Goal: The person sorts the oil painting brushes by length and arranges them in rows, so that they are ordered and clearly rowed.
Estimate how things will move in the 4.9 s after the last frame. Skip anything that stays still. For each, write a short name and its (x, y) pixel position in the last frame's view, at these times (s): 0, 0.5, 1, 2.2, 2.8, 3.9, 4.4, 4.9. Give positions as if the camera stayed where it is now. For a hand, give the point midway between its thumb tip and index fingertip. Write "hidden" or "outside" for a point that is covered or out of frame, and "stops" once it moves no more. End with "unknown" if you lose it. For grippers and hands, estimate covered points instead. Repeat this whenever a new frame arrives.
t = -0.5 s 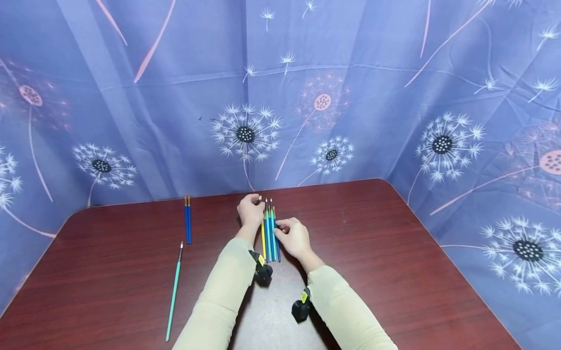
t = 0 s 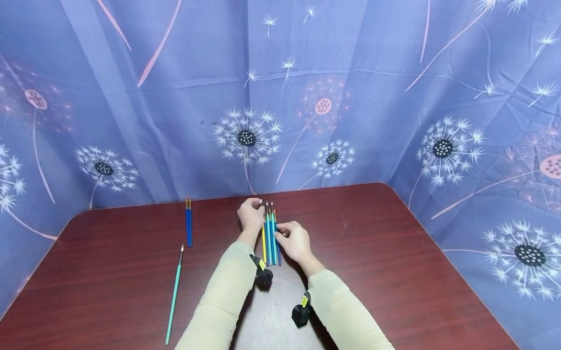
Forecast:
long yellow paintbrush: (264, 233) (259, 233) (257, 233) (246, 230) (236, 238) (212, 257) (195, 263) (182, 269)
left hand: (264, 202) (261, 203) (262, 203) (255, 201) (243, 205) (216, 222) (196, 228) (186, 231)

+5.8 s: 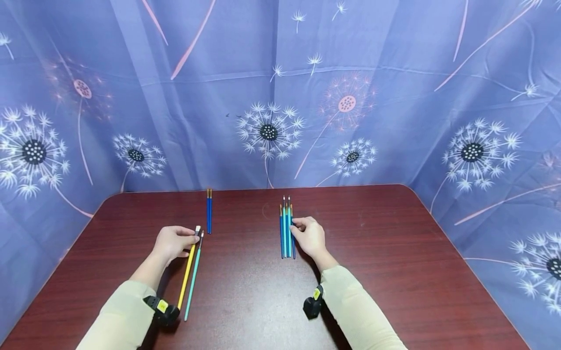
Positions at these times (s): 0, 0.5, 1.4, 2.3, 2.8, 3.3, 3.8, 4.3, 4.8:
left hand: (200, 237) (199, 240) (199, 240) (212, 218) (230, 213) (251, 209) (271, 207) (281, 203) (282, 202)

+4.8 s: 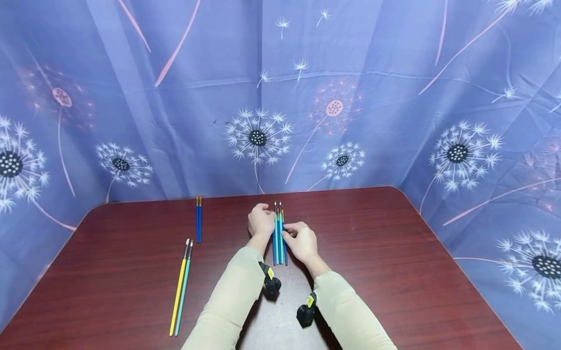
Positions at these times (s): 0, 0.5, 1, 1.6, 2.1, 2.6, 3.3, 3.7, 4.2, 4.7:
short blue paintbrush: (273, 239) (272, 239) (267, 238) (259, 236) (251, 238) (243, 237) (236, 235) (226, 231) (216, 230) (213, 227)
left hand: (273, 207) (274, 210) (271, 208) (259, 207) (249, 209) (239, 211) (230, 209) (221, 208) (212, 209) (208, 208)

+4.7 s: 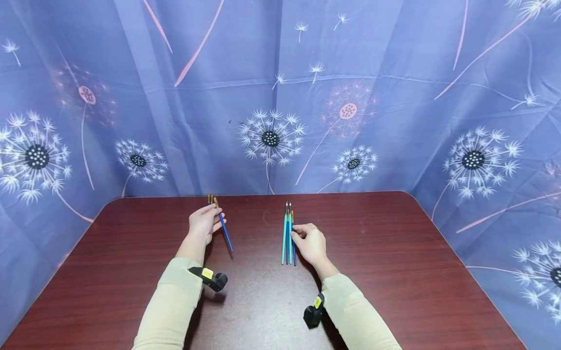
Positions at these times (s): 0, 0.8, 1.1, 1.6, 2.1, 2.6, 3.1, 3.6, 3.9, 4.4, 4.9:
short blue paintbrush: (224, 225) (205, 220) (205, 216) (202, 212) (203, 211) (207, 211) (210, 212) (210, 213) stops
left hand: (220, 207) (210, 207) (206, 206) (202, 203) (204, 201) (205, 204) (204, 204) (205, 203) (207, 202) (218, 200) (236, 200)

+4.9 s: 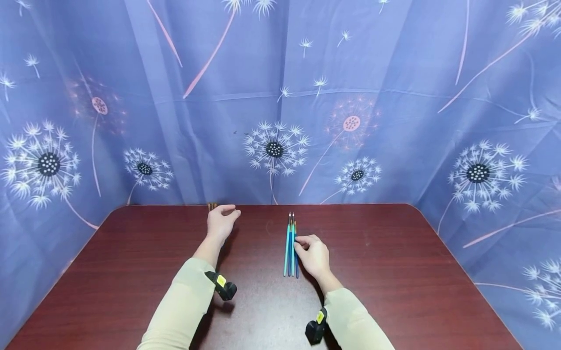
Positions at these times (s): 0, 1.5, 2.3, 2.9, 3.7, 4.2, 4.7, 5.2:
left hand: (240, 208) (279, 223) (287, 226) (289, 228) (282, 224) stops

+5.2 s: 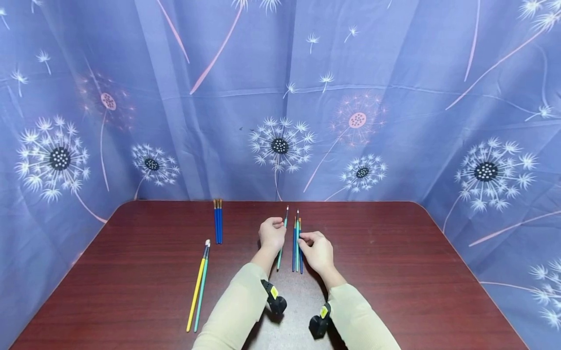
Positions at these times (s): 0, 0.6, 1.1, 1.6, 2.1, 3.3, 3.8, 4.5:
long mint-green paintbrush: (282, 239) (277, 238) (272, 240) (266, 241) (260, 244) (234, 248) (223, 252) (204, 254)
left hand: (286, 222) (281, 223) (276, 223) (269, 223) (264, 225) (237, 227) (226, 229) (209, 230)

